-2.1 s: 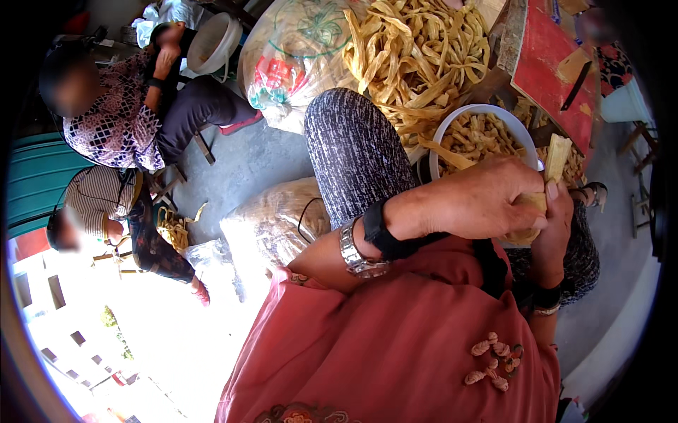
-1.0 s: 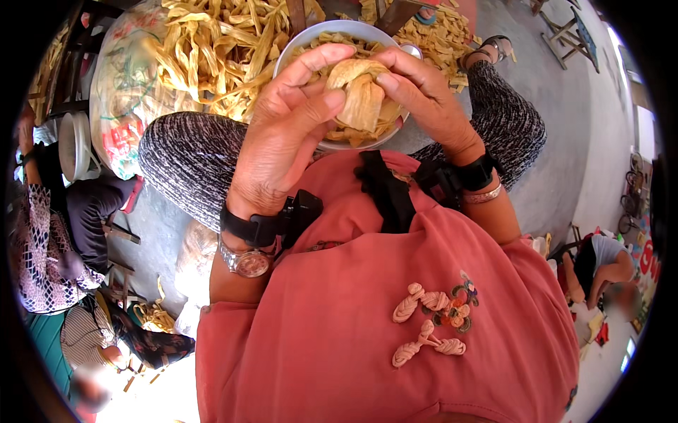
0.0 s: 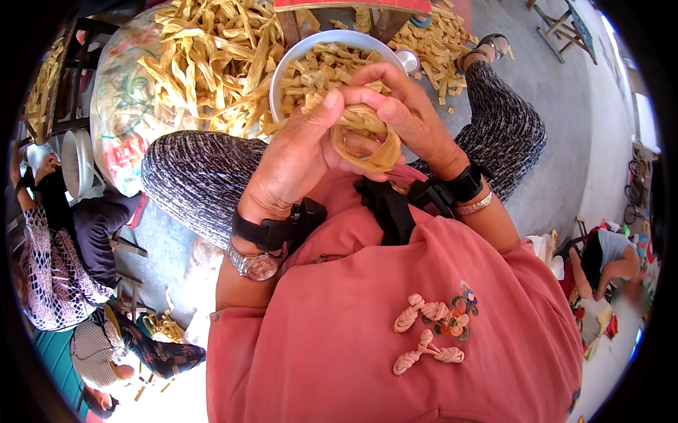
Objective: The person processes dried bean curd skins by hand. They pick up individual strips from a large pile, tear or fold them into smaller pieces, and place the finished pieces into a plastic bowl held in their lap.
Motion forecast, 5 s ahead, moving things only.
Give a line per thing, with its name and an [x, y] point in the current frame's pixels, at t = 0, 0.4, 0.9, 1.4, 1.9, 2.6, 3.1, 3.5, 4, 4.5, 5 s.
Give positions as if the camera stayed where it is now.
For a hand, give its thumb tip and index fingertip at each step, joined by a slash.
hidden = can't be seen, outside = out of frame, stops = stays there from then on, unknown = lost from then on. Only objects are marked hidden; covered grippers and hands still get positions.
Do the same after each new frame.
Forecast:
long dried bean curd strip: [366, 137] [354, 114] [349, 124] [362, 103] [362, 95] [385, 25] [427, 75] [411, 137] [442, 136] [385, 155] [371, 116]
left hand: [329, 87]/[382, 101] [274, 81]/[328, 91] [292, 76]/[341, 95] [337, 70]/[354, 83] [313, 64]/[313, 69] outside [378, 106]/[378, 106] [360, 74]/[376, 112] [487, 168]/[422, 241] [379, 138]/[365, 122] [385, 138]/[380, 76]
right hand: [374, 100]/[360, 79] [422, 91]/[413, 106] [363, 113]/[365, 135] [386, 106]/[389, 129] [409, 108]/[423, 124] outside [497, 50]/[469, 70] [455, 78]/[434, 100] [452, 97]/[407, 94] [378, 114]/[387, 143] [394, 111]/[383, 119]

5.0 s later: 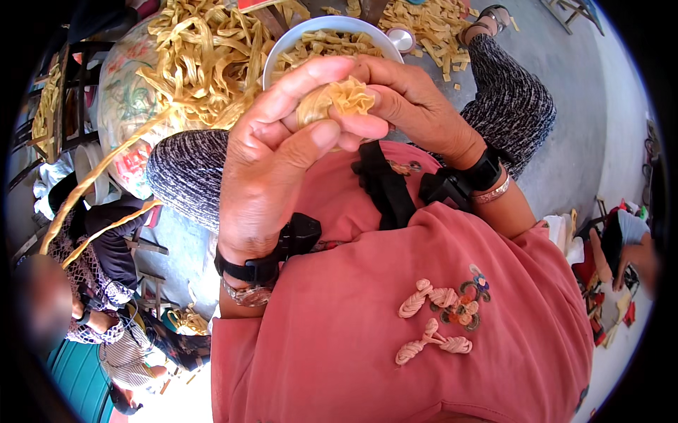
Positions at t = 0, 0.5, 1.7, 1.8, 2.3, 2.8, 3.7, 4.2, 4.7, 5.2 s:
long dried bean curd strip: [334, 103] [336, 93] [339, 110] [328, 108] [340, 80] [339, 79] outside outside outside [364, 14]
left hand: [340, 125]/[338, 60] [359, 98]/[328, 40] [299, 61]/[361, 75] [283, 61]/[348, 74] [271, 51]/[323, 58] [310, 66]/[316, 64] outside outside outside [299, 47]/[342, 38]
right hand: [358, 94]/[356, 103] [361, 73]/[359, 102] [360, 69]/[340, 78] [371, 62]/[350, 79] [392, 80]/[396, 91] [353, 86]/[344, 86] outside outside outside [422, 3]/[399, 32]

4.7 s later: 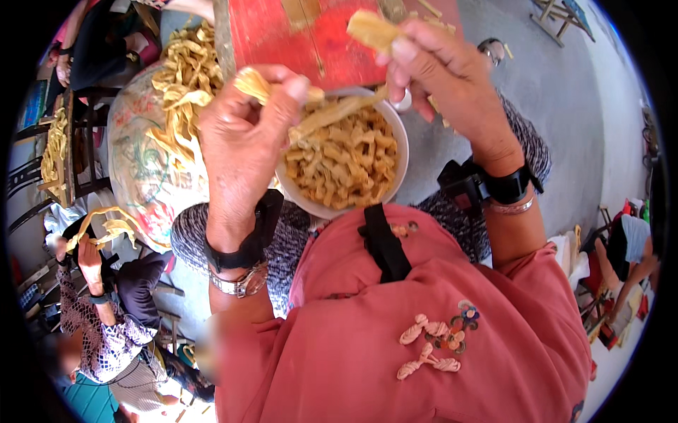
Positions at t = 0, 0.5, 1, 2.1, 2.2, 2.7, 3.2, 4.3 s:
long dried bean curd strip: [355, 103] [362, 160] [344, 209] [337, 331] [340, 330] [354, 317] [357, 251] [338, 201]
left hand: [297, 81]/[296, 78] [304, 161]/[342, 143] [263, 207]/[295, 240] [351, 332]/[333, 333] [350, 332]/[332, 336] [347, 312]/[338, 265] [339, 238]/[348, 211] [253, 177]/[315, 177]
right hand: [395, 46]/[388, 68] [416, 149]/[394, 169] [380, 214]/[366, 237] [367, 318]/[370, 302] [364, 319]/[367, 300] [366, 310]/[358, 290] [362, 216]/[329, 225] [383, 174]/[372, 189]

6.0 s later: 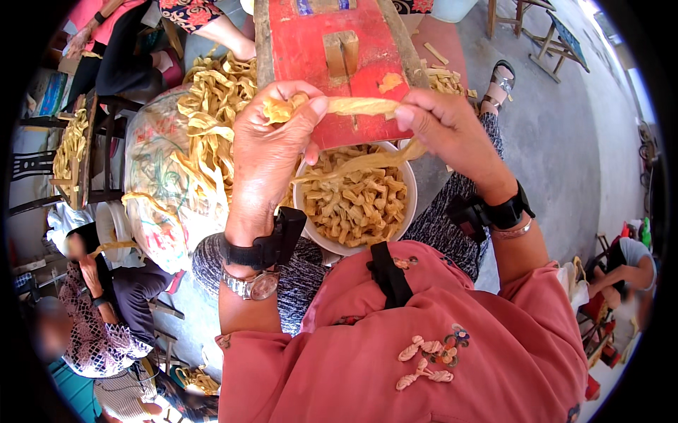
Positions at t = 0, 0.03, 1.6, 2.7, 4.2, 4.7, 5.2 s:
long dried bean curd strip: [362, 107] [363, 102] [485, 165] [367, 278] [358, 256] [323, 256] [337, 250]
left hand: [320, 98]/[317, 94] [321, 95]/[318, 90] [360, 218]/[355, 213] [360, 278]/[350, 278] [318, 245]/[367, 244] [292, 233]/[336, 244] [279, 239]/[328, 222]
right hand: [400, 114]/[404, 125] [403, 107]/[406, 117] [625, 202]/[612, 207] [354, 248]/[368, 260] [395, 195]/[373, 200] [349, 252]/[352, 255] [374, 254]/[389, 251]

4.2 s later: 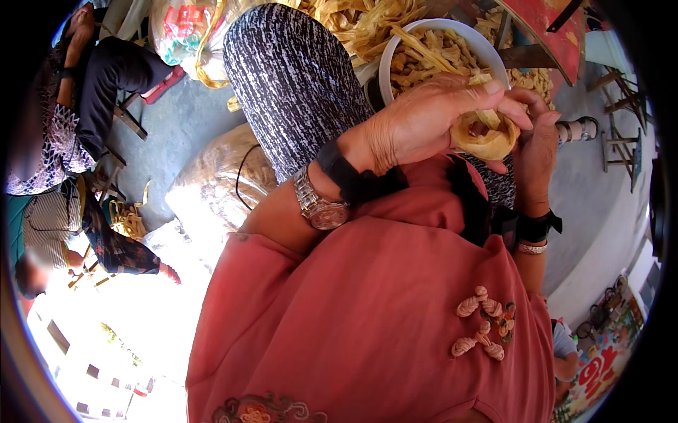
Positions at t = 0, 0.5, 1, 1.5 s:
long dried bean curd strip: [483, 129] [460, 99] [482, 103] [492, 109]
left hand: [496, 77]/[522, 121] [458, 46]/[491, 95] [471, 32]/[492, 71] [501, 97]/[497, 92]
right hand: [556, 106]/[513, 96] [493, 116]/[474, 124] [508, 138]/[503, 150] [500, 133]/[496, 140]

